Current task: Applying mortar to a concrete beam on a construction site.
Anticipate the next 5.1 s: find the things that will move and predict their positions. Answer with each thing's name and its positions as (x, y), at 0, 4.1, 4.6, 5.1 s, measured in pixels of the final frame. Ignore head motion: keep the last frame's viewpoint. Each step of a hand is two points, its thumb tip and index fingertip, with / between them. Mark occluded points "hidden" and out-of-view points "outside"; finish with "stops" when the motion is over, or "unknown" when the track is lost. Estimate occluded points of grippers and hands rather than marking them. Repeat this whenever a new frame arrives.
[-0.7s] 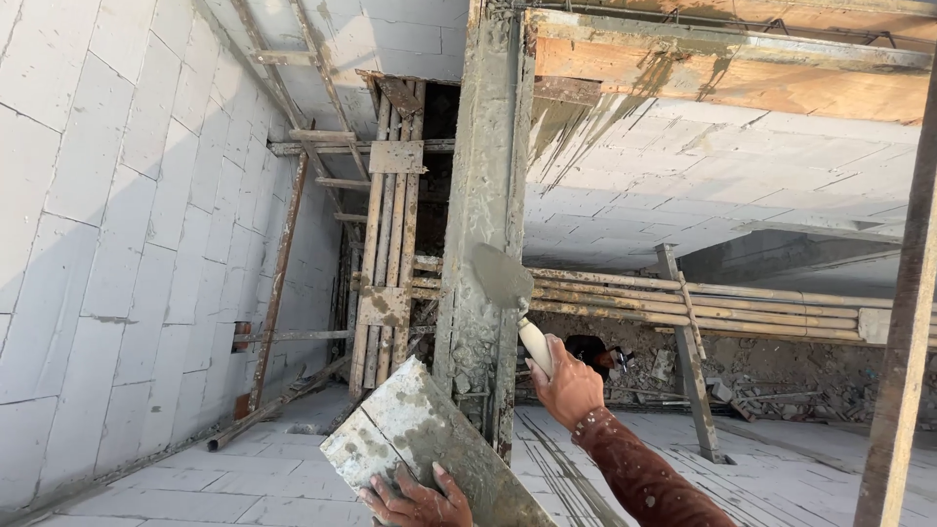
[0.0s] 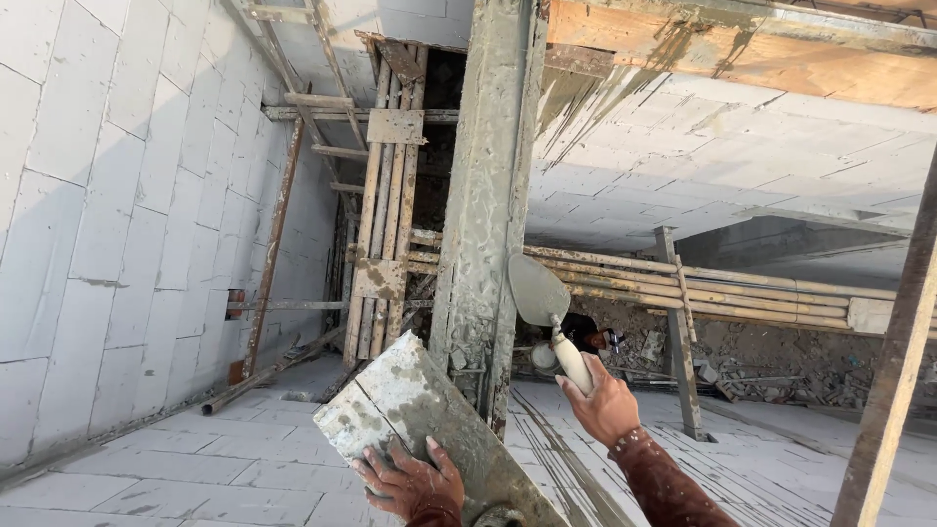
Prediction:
steel trowel with pale handle: (552, 315) outside stops
long wooden pole: (893, 359) outside outside outside
left hand: (429, 445)/(388, 444) outside unknown
right hand: (558, 390)/(578, 364) outside outside unknown

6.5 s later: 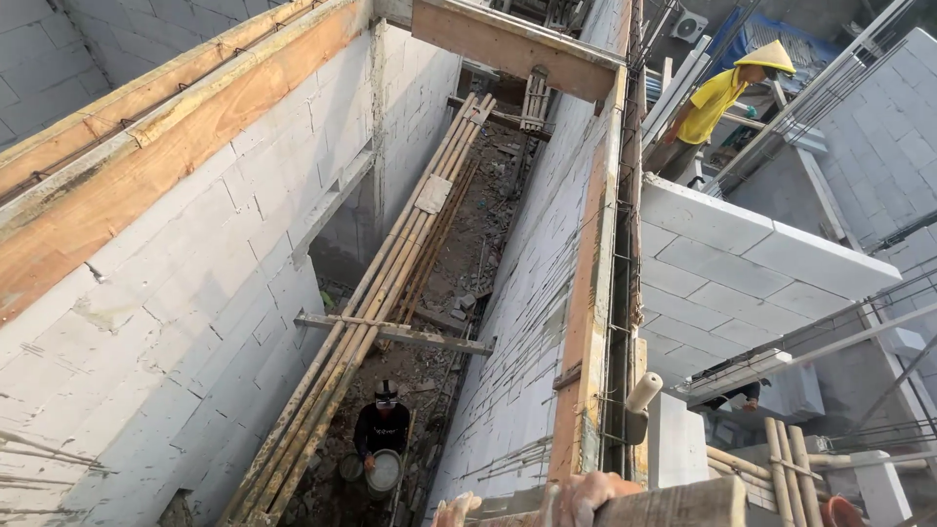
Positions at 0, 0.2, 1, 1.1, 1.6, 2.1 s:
long wooden pole: hidden outside outside outside outside (510, 517)

